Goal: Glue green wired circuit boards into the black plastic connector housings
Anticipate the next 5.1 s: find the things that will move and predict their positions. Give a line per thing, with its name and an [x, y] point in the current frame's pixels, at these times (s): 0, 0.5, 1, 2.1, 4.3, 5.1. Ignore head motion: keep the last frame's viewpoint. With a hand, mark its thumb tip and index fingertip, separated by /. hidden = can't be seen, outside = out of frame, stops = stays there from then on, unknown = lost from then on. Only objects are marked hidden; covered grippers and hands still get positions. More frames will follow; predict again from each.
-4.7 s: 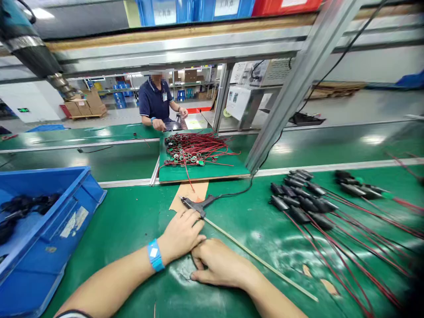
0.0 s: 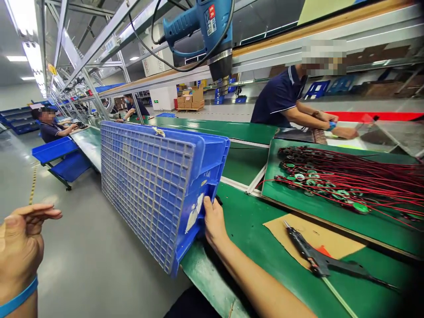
blue plastic bin: [162, 190] [106, 228] outside [110, 280] hidden hidden
right hand: [204, 195]/[197, 193] [138, 253]/[156, 228] outside/[111, 293] [194, 277]/[194, 290] unknown

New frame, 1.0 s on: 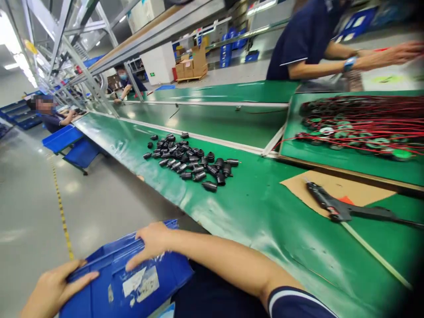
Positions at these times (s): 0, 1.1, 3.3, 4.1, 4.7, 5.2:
blue plastic bin: [126, 278] [138, 243] hidden hidden hidden hidden
black plastic connector housing: hidden hidden [274, 207] [272, 205] [266, 201] [280, 206]
green circuit board with red wire: hidden hidden hidden [310, 212] [310, 219] [326, 226]
right hand: [129, 275]/[141, 251] [214, 233]/[216, 243] unknown

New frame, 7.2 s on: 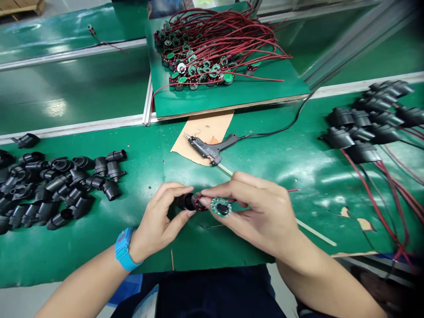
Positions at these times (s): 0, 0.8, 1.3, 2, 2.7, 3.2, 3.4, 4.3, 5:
black hot glue gun: [210, 149] [210, 149] [210, 149] [210, 149] [210, 149] [210, 149] [210, 149] [236, 128] [255, 167]
black plastic connector housing: [186, 202] [187, 203] [185, 199] [189, 202] [173, 212] [173, 209] [161, 196] [156, 189] [160, 188]
green circuit board with red wire: [221, 208] [199, 196] [189, 199] [200, 201] [190, 204] [192, 196] [177, 185] [173, 179] [175, 178]
left hand: [190, 209]/[193, 190] [192, 213]/[194, 194] [187, 203]/[191, 187] [185, 208]/[193, 193] [187, 205]/[182, 194] [190, 202]/[191, 192] [177, 193]/[177, 181] [175, 186]/[170, 173] [176, 186]/[172, 175]
right hand: [207, 199]/[204, 196] [205, 197]/[198, 193] [196, 201]/[191, 191] [187, 213]/[202, 195] [195, 201]/[194, 204] [198, 203]/[202, 209] [225, 164]/[211, 153] [238, 140]/[227, 125] [237, 184]/[238, 188]

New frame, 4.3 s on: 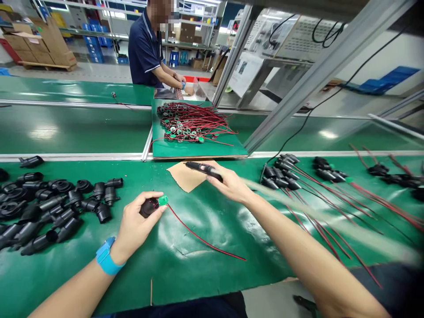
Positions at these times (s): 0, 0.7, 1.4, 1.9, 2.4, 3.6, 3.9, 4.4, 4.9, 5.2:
black hot glue gun: [207, 170] [215, 194] [203, 208] [193, 216] [209, 178] [225, 180] stops
black plastic connector housing: [149, 208] [152, 208] [151, 209] [150, 210] [150, 209] [153, 220] [161, 211] [171, 213] [168, 214] [165, 212]
green circuit board with red wire: [163, 201] [164, 200] [164, 202] [165, 203] [164, 203] [168, 211] [175, 204] [173, 210] [171, 211] [168, 211]
left hand: [164, 206]/[161, 196] [164, 207]/[162, 198] [165, 208]/[163, 198] [166, 208]/[162, 199] [167, 208]/[161, 200] [170, 216]/[165, 203] [169, 216]/[170, 195] [174, 219]/[178, 203] [172, 215]/[178, 207] [169, 214]/[173, 206]
right hand: [208, 178]/[201, 168] [204, 203]/[207, 210] [195, 214]/[209, 219] [198, 210]/[201, 214] [213, 183]/[210, 177] [174, 216]/[172, 214] [180, 208]/[181, 209] [188, 214]/[179, 209] [185, 219]/[176, 212] [180, 215]/[179, 214]

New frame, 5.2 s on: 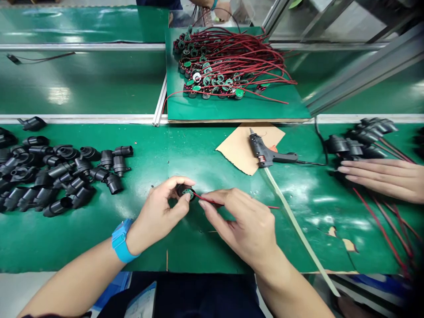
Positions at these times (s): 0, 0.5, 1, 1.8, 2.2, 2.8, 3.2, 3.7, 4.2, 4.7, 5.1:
black plastic connector housing: [184, 192] [187, 199] [186, 196] [412, 209] [382, 175] hidden hidden hidden hidden hidden hidden
green circuit board with red wire: [188, 193] [189, 197] [189, 197] outside hidden hidden hidden hidden hidden hidden hidden
black plastic connector housing: hidden hidden hidden hidden hidden [125, 164] [148, 167] [163, 174] [168, 200] [182, 198] [181, 199]
green circuit board with red wire: hidden hidden hidden hidden hidden hidden [268, 84] [280, 83] [212, 195] [210, 197] [207, 195]
left hand: [188, 195]/[193, 186] [191, 197]/[203, 188] [190, 192]/[195, 189] [124, 152]/[133, 166] unknown
right hand: [204, 200]/[203, 200] [195, 202]/[197, 189] [191, 205]/[197, 198] [402, 225]/[404, 200] [378, 176]/[384, 167] [261, 96]/[269, 87] [265, 80]/[272, 75] [268, 79]/[284, 64] [191, 210]/[209, 182] [189, 212]/[209, 181] [191, 217]/[201, 181]

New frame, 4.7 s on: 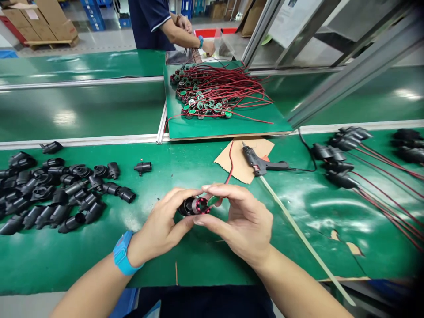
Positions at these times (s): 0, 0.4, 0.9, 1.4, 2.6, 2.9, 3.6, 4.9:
black plastic connector housing: [187, 207] [187, 207] [186, 202] [188, 206] [194, 206] [196, 207] [188, 195] [188, 183]
green circuit board with red wire: [211, 202] [209, 200] [220, 193] [214, 205] [215, 196] [212, 198] [194, 194] [197, 184]
left hand: [197, 217]/[203, 194] [194, 214]/[202, 202] [190, 205]/[195, 193] [196, 215]/[200, 203] [201, 217]/[204, 199] [201, 220]/[203, 201] [193, 203]/[195, 191] [188, 211]/[191, 210]
right hand: [194, 218]/[208, 188] [197, 222]/[202, 189] [221, 194]/[219, 194] [204, 205]/[203, 204] [215, 201]/[212, 202] [216, 201]/[208, 199] [215, 203]/[208, 187] [198, 204]/[203, 211]

